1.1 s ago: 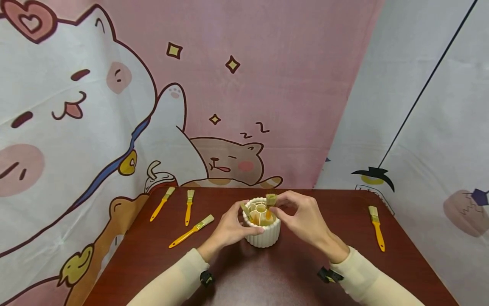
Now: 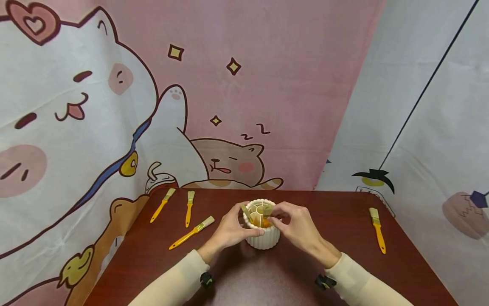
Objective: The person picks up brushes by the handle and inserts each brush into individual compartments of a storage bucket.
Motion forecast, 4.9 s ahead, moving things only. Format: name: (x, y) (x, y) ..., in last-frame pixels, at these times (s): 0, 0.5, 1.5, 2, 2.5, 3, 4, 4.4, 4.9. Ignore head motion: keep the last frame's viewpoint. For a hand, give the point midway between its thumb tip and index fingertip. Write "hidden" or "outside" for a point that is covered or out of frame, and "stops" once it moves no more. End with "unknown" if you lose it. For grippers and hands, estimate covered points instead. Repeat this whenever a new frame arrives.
right hand: (275, 218) (273, 220) (272, 224) (271, 226) (275, 229) (287, 228) (312, 218) (320, 215) (330, 210)

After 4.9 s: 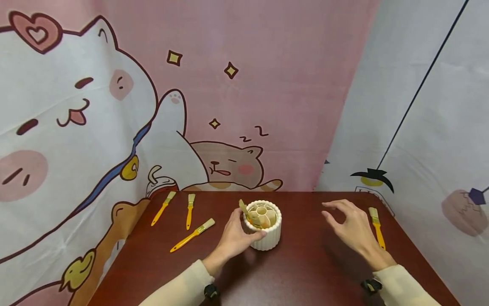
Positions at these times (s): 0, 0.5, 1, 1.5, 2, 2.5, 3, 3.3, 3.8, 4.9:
yellow-handled paintbrush: (377, 228) (377, 228) (377, 228) (377, 228) (377, 228) (376, 228) (376, 228) (376, 229) (373, 229) (361, 225)
right hand: (329, 210) (340, 208) (348, 209) (363, 213) (380, 216) (386, 221) (384, 221) (383, 222) (381, 221) (370, 215)

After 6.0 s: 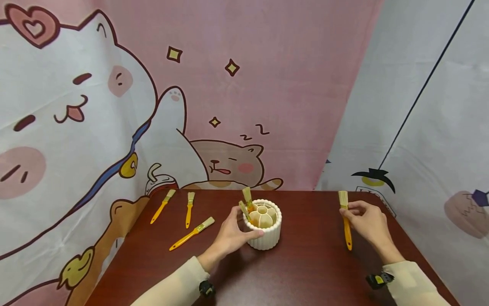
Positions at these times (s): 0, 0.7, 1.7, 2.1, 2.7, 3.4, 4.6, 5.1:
yellow-handled paintbrush: (346, 220) (330, 218) (314, 211) (308, 209) (300, 208) (290, 204) (273, 206) (269, 209)
right hand: (350, 210) (334, 210) (318, 204) (312, 203) (304, 203) (296, 203) (279, 206) (275, 210)

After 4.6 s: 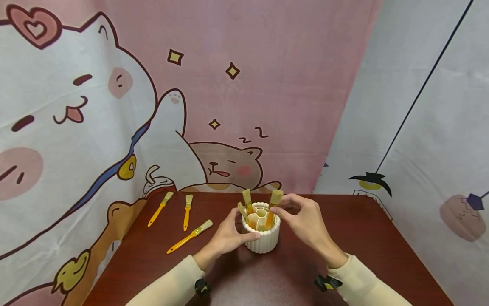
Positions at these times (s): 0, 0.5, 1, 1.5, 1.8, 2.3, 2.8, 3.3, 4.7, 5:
yellow-handled paintbrush: (273, 208) (268, 211) (267, 214) (266, 217) (266, 218) (264, 219) (262, 219) (262, 219) (257, 223) (257, 223)
right hand: (279, 208) (275, 212) (273, 215) (272, 219) (272, 221) (271, 224) (270, 227) (270, 228) (273, 228) (275, 228)

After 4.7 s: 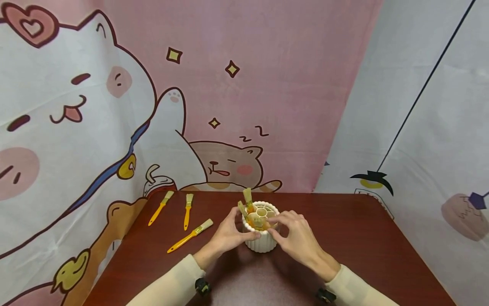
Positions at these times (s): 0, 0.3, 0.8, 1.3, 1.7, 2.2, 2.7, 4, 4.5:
left hand: (258, 222) (258, 223) (258, 223) (258, 222) (258, 223) (258, 222) (258, 221) (229, 223) (213, 226)
right hand: (273, 227) (275, 227) (280, 221) (276, 218) (273, 218) (270, 217) stops

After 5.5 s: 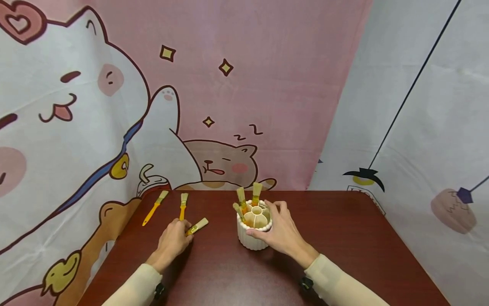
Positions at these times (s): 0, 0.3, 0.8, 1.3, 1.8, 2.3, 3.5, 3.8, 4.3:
yellow-handled paintbrush: (187, 235) (188, 234) (187, 234) (188, 234) (189, 231) (194, 221) (222, 203) (230, 203) (243, 210)
left hand: (196, 233) (196, 233) (197, 232) (197, 232) (196, 229) (204, 219) (226, 201) (235, 201) (248, 208)

